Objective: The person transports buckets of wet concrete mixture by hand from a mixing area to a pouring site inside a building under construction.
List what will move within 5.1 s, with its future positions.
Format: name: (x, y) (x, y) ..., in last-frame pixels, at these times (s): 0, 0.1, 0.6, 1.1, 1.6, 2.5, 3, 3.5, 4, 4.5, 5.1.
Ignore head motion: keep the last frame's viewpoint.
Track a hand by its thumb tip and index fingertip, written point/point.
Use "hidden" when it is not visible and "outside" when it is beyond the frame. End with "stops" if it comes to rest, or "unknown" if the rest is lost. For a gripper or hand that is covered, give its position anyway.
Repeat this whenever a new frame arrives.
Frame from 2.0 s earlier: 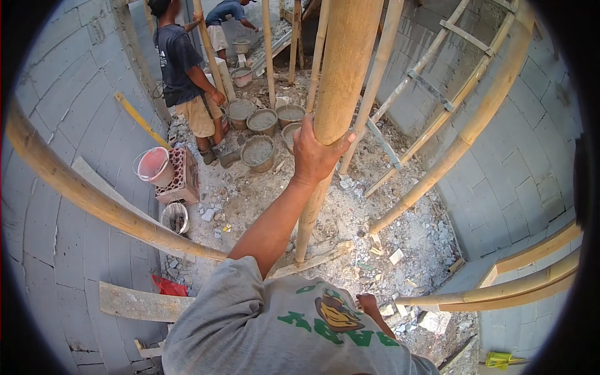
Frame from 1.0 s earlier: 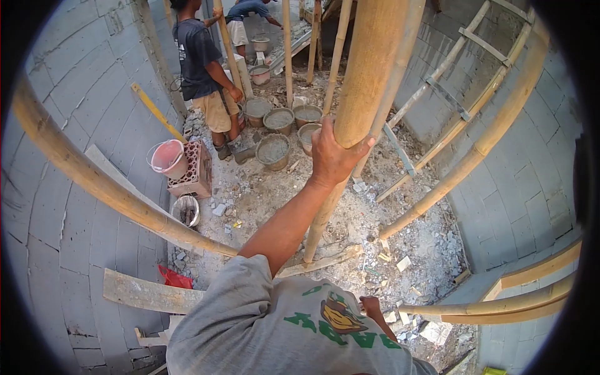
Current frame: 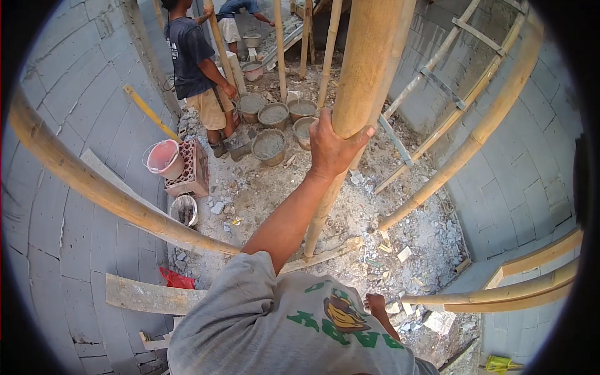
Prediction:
right hand: (367, 296)/(366, 299) (368, 297)/(367, 300) (378, 304)/(377, 306) (382, 313)/(380, 315) (386, 316)/(384, 318) (396, 305)/(396, 307) (380, 302)/(381, 305) (372, 292)/(372, 295) (372, 286)/(373, 289) stops

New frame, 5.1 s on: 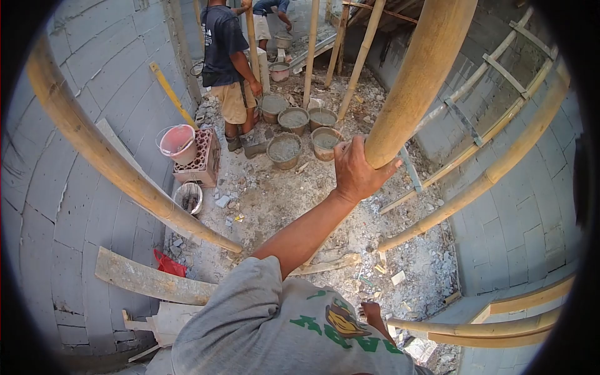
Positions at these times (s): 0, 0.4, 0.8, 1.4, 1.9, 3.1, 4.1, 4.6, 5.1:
right hand: (362, 304)/(361, 306) (360, 303)/(360, 306) (362, 296)/(361, 298) (359, 260)/(357, 257) (366, 240)/(364, 225) (389, 243)/(385, 209) (349, 210)/(349, 178) unknown

